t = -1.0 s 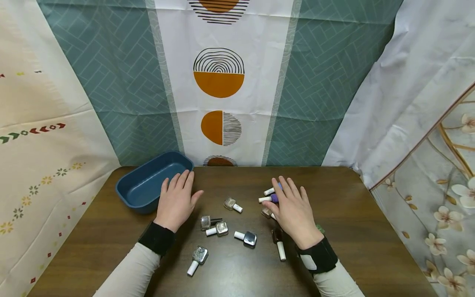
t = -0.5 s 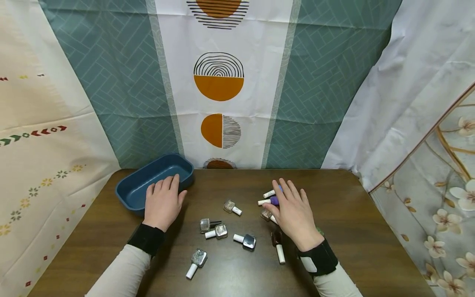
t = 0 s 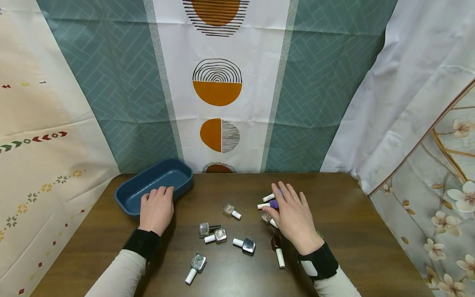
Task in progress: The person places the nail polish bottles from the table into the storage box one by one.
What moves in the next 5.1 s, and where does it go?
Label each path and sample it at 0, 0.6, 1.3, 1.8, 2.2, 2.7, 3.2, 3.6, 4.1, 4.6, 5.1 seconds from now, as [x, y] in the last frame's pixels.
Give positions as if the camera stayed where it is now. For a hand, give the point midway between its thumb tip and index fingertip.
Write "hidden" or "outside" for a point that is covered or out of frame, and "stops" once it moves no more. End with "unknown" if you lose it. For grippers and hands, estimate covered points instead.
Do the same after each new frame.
blue plastic storage box: [154, 187] [163, 186] [188, 180] [206, 179] [219, 179] [227, 180] stops
left hand: [169, 193] [176, 197] [193, 195] [209, 196] [221, 196] [228, 196] [228, 197] [229, 196] [224, 196] [210, 208] [202, 228]

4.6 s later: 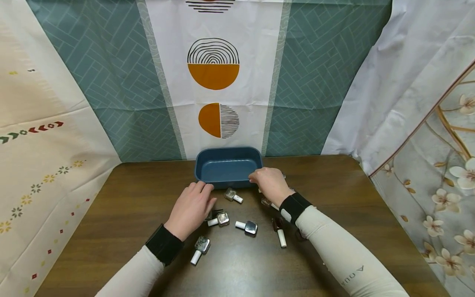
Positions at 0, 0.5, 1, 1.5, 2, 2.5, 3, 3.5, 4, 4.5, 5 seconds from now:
gray glitter nail polish with white cap: [200, 249] [200, 249] [200, 249] [200, 249] [200, 249] [200, 249] [200, 249] [201, 249] [201, 250] [203, 238] [208, 210]
left hand: [211, 195] [204, 214] [201, 232] [198, 242] [197, 251] [196, 255] [194, 260] [193, 261] [192, 263] [193, 248] [199, 220]

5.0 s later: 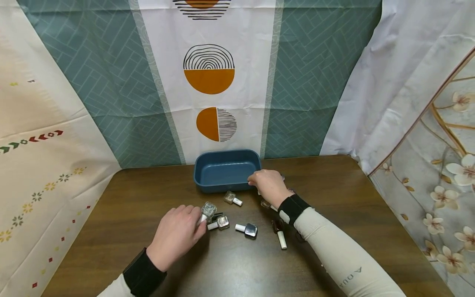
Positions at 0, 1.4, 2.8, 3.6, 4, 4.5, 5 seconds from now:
gray glitter nail polish with white cap: [206, 213] [212, 174] [214, 170] [217, 169] stops
left hand: [197, 223] [203, 182] [208, 175] [210, 176] stops

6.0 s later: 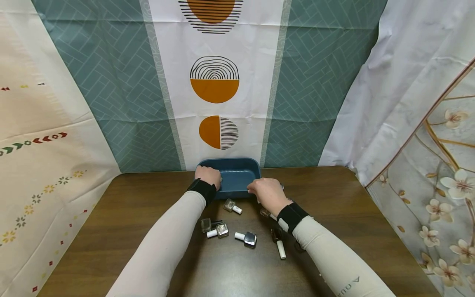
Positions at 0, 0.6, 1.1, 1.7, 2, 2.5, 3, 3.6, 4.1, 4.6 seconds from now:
left hand: [214, 183] [213, 176] [211, 172] [210, 176] [207, 180] [210, 191] [212, 206] [212, 223] [213, 231] [213, 233]

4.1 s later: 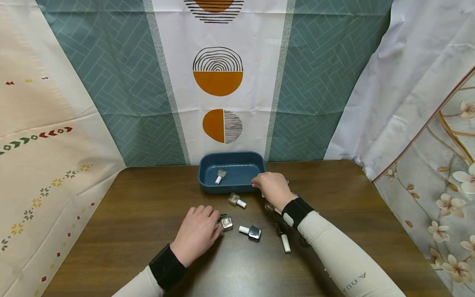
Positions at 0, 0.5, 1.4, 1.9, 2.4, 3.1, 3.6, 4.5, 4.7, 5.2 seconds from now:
silver nail polish with white cap: [225, 224] [225, 224] [225, 225] [226, 226] [225, 227] [226, 228] [225, 223] [221, 203] [220, 199] [220, 192]
left hand: [217, 225] [217, 228] [217, 231] [218, 232] [217, 234] [218, 235] [216, 230] [214, 211] [213, 207] [211, 200]

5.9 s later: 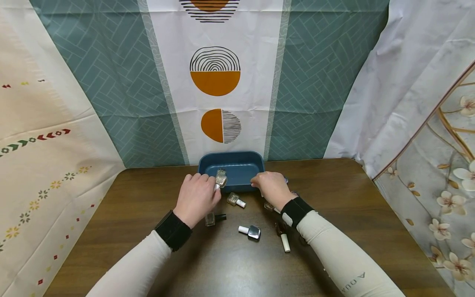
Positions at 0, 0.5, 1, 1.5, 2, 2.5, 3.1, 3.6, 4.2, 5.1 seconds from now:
silver nail polish with white cap: [220, 181] [219, 175] [218, 172] [218, 170] [217, 169] [217, 169] hidden hidden hidden hidden
left hand: [210, 190] [211, 182] stops

